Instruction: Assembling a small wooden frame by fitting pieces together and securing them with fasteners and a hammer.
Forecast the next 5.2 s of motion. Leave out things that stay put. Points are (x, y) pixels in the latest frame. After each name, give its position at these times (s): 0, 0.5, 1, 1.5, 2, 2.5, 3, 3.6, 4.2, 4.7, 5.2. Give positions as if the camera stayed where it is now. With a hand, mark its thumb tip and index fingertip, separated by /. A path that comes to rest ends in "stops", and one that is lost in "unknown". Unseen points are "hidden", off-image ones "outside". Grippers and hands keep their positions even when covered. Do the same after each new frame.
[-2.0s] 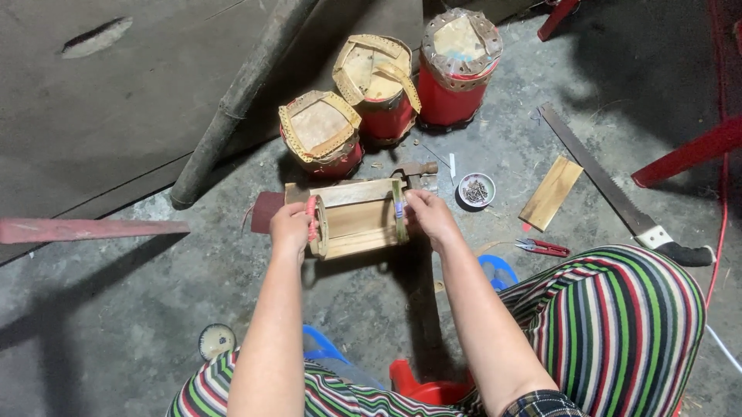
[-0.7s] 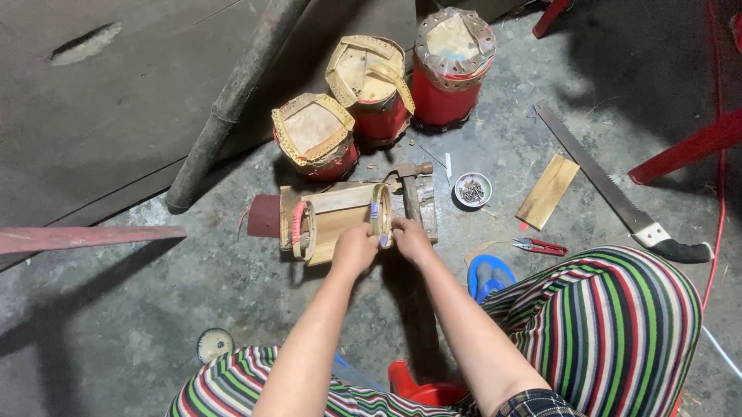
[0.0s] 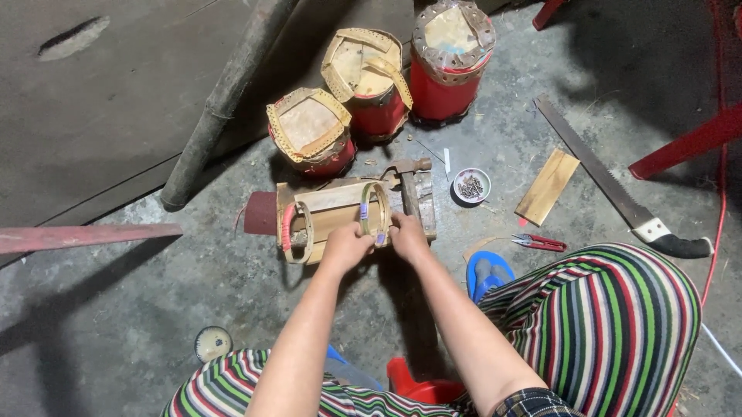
wooden slat frame with two bamboo hoops: (335, 220) (333, 221) (330, 218) (323, 217) (315, 219) (317, 221) (319, 212) (322, 211) (326, 212) stops
left hand: (375, 243)/(368, 247) (372, 239)/(367, 238) (361, 239)/(360, 240) (360, 230)/(360, 222) (367, 234)/(362, 221) (367, 239)/(364, 225) (366, 222)/(362, 211) (355, 212)/(357, 203) (365, 221)/(363, 199) (359, 209)/(362, 192) (355, 205)/(356, 192)
right hand: (390, 229)/(389, 218) (393, 223)/(393, 214) (389, 222)/(392, 211) (380, 219)/(380, 220) (369, 225)/(371, 227) (368, 229)/(371, 232) (358, 212)/(364, 213) (357, 203)/(359, 189) (364, 210)/(366, 180) (354, 215)/(369, 176) (382, 190)/(376, 179)

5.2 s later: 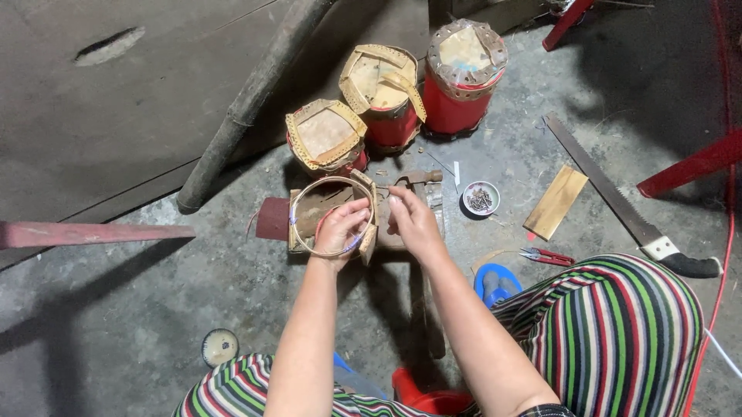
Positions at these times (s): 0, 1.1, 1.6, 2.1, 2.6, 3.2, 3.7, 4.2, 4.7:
wooden slat frame with two bamboo hoops: (341, 218) (345, 219) (355, 222) (359, 224) (362, 211) (358, 206) (341, 222) (341, 234) (330, 226)
left hand: (367, 213)/(368, 200) (375, 213)/(376, 202) (384, 224)/(388, 214) (387, 221)/(391, 209) (356, 204)/(362, 208) (346, 218)/(364, 211) (345, 236)/(342, 224) (345, 248)/(338, 245) (331, 241)/(326, 242)
right hand: (395, 199)/(389, 188) (386, 206)/(386, 210) (383, 212)/(397, 195) (391, 208)/(396, 189) (412, 197)/(415, 184) (417, 198)/(421, 189) (388, 226)/(391, 219) (391, 237)/(394, 232) (425, 237)/(439, 216)

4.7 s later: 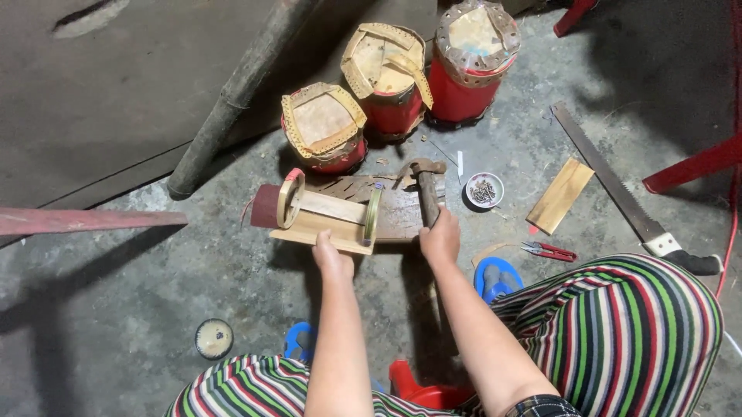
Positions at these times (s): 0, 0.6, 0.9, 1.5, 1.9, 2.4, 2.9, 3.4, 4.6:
wooden slat frame with two bamboo hoops: (327, 215) (318, 206) (314, 207) (321, 205) (323, 203) (322, 205) (323, 205) (322, 205) (342, 228)
claw hammer with wooden handle: (429, 203) (438, 263) (410, 268) (395, 259) (398, 265) (398, 258) (392, 259) (392, 248) (450, 239)
left hand: (328, 231)/(322, 232) (322, 219)/(317, 221) (321, 219)/(315, 221) (324, 220)/(318, 225) (325, 218)/(319, 224) (326, 217)/(320, 223) (326, 219)/(321, 224) (325, 218)/(321, 224) (342, 247)/(345, 239)
right hand: (425, 230)/(440, 208) (393, 261)/(403, 241) (388, 264)/(398, 247) (391, 257)/(400, 239) (392, 259)/(400, 240) (393, 258)/(405, 248) (390, 258)/(402, 248) (391, 254)/(403, 244) (425, 243)/(441, 224)

